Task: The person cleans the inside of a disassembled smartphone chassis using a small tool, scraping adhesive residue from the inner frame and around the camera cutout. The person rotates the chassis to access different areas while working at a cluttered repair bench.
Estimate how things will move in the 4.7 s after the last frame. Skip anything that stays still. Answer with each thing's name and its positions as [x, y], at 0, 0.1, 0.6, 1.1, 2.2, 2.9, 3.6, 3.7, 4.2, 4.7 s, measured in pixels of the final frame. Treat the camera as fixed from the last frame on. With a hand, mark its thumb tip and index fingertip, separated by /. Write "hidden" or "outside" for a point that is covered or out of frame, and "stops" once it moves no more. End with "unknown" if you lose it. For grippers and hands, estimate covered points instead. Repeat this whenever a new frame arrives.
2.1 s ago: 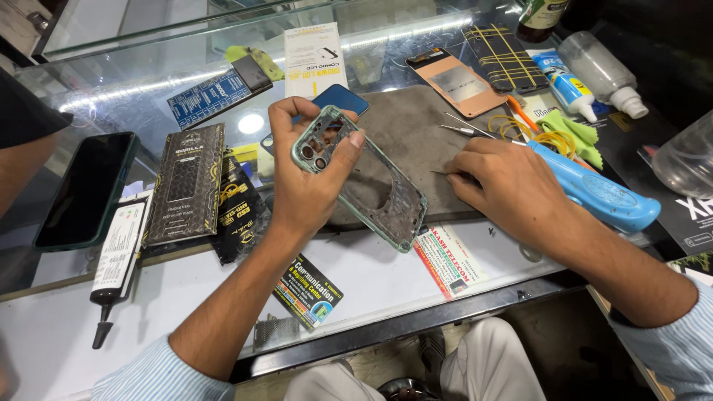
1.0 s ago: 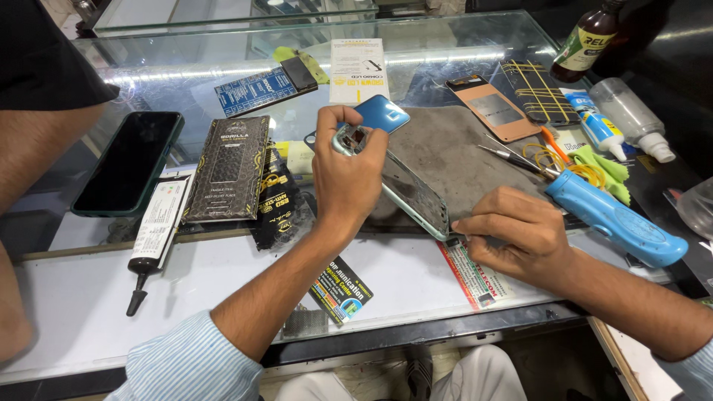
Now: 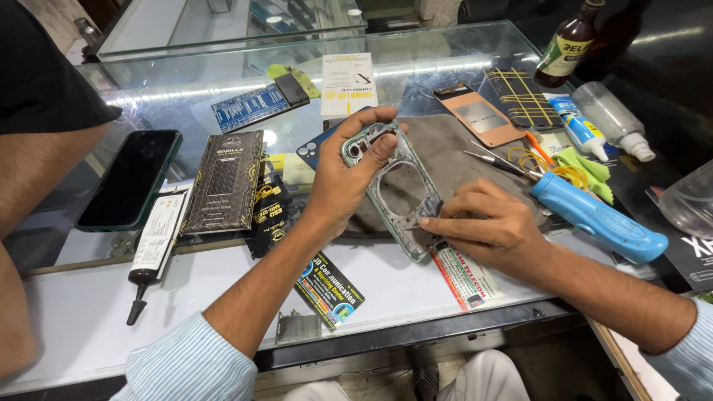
green smartphone chassis: [397, 189] [398, 189] [398, 192] [399, 194] [450, 180] [445, 196] [442, 201] stops
small thin metal scraping blade: [417, 226] [418, 223] [418, 218] [418, 216] [480, 161] [425, 191] stops
left hand: [393, 139]/[395, 114] [397, 143]/[398, 114] [399, 161]/[374, 139] [402, 161]/[370, 137] [407, 166]/[407, 174] [417, 249]/[403, 172] [416, 245]/[398, 153] stops
right hand: [442, 239]/[424, 221] [441, 231]/[427, 218] [440, 226]/[429, 212] [443, 225]/[428, 210] [491, 153]/[488, 150] [445, 198]/[437, 189] [440, 192]/[431, 180] stops

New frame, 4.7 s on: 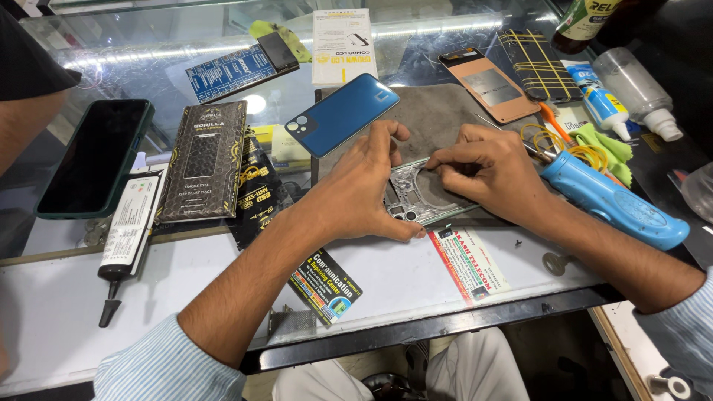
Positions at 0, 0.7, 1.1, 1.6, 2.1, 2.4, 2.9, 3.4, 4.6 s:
small thin metal scraping blade: [426, 168] [418, 169] [419, 171] [415, 168] [416, 166] [419, 161] [427, 152] [426, 156] [417, 174]
left hand: [415, 236]/[398, 135] [415, 233]/[398, 133] [418, 233]/[391, 128] [418, 233]/[391, 127] [418, 233]/[394, 129] [418, 233]/[392, 130] [423, 222]/[395, 139] [413, 162]/[410, 160] [389, 148]/[389, 144]
right hand: [443, 173]/[433, 162] [436, 189]/[424, 171] [434, 187]/[427, 169] [433, 186]/[426, 170] [434, 182]/[425, 165] [436, 176]/[428, 159] [441, 162]/[436, 147] [442, 168]/[438, 151] [433, 186]/[425, 171]

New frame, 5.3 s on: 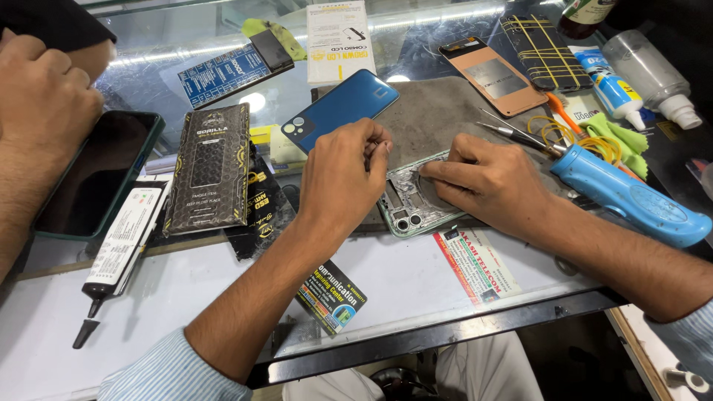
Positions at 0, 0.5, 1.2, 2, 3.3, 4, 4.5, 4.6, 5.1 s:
small thin metal scraping blade: [418, 172] [420, 173] [415, 170] [415, 171] [416, 170] [417, 162] stops
left hand: [385, 146]/[383, 144] [385, 147]/[382, 147] [384, 148]/[380, 146] [386, 149]/[381, 147] [389, 151]/[383, 149] [391, 163]/[395, 156] [394, 164]/[396, 155] [399, 165]/[399, 155] [400, 160]/[403, 161]
right hand: [436, 184]/[427, 170] [435, 186]/[429, 169] [430, 189]/[426, 173] [429, 190]/[423, 173] [433, 187]/[425, 170] [437, 180]/[427, 161] [440, 171]/[431, 154] stops

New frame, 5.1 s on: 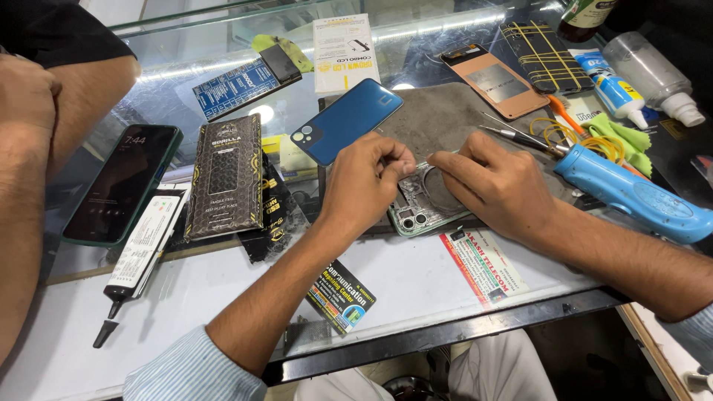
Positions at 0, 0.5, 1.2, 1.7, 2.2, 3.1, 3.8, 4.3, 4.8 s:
small thin metal scraping blade: [423, 162] [430, 155] [425, 182] [421, 179] [426, 175] [428, 172] [429, 170] [425, 181] [424, 180]
left hand: [405, 165]/[407, 166] [389, 137]/[385, 137] [417, 246]/[396, 167] [415, 242]/[397, 167] [418, 240]/[397, 155] [416, 237]/[398, 158] [418, 239]/[397, 161] stops
right hand: [444, 173]/[435, 158] [449, 171]/[440, 153] [443, 203]/[435, 183] [443, 200]/[432, 179] [445, 184]/[434, 171] [439, 169]/[432, 166] [441, 171]/[432, 168] [444, 182]/[430, 174] [443, 184]/[427, 175]

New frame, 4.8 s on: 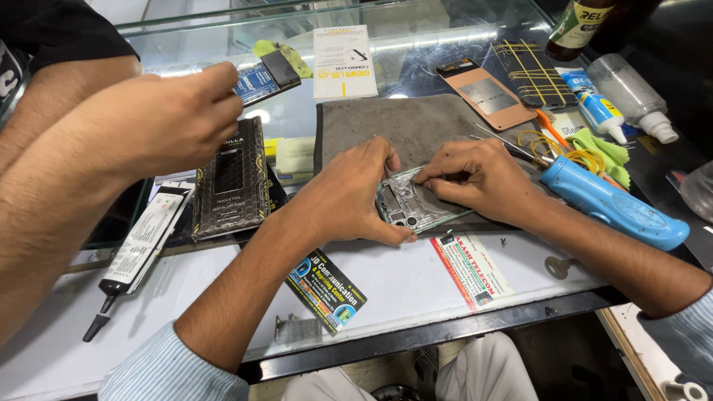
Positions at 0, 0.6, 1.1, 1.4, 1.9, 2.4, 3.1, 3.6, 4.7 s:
green smartphone chassis: [438, 194] [437, 194] [436, 193] [440, 208] [441, 207] [439, 207] [442, 204] [431, 207] [430, 207]
small thin metal scraping blade: [416, 184] [416, 191] [419, 185] [422, 175] [425, 198] [421, 191] [422, 203] [400, 186] [400, 189]
left hand: [408, 242]/[390, 168] [409, 242]/[391, 167] [404, 242]/[390, 165] [385, 236]/[390, 163] [385, 236]/[387, 163] [385, 235]/[386, 164] [385, 236]/[386, 164] [377, 236]/[380, 161] [377, 235]/[380, 152]
right hand: [434, 188]/[419, 179] [435, 188]/[420, 180] [435, 185]/[424, 178] [439, 180]/[431, 169] [443, 202]/[428, 193] [442, 198]/[429, 190] [438, 206]/[422, 202] [418, 192]/[405, 182] [417, 193]/[406, 184]

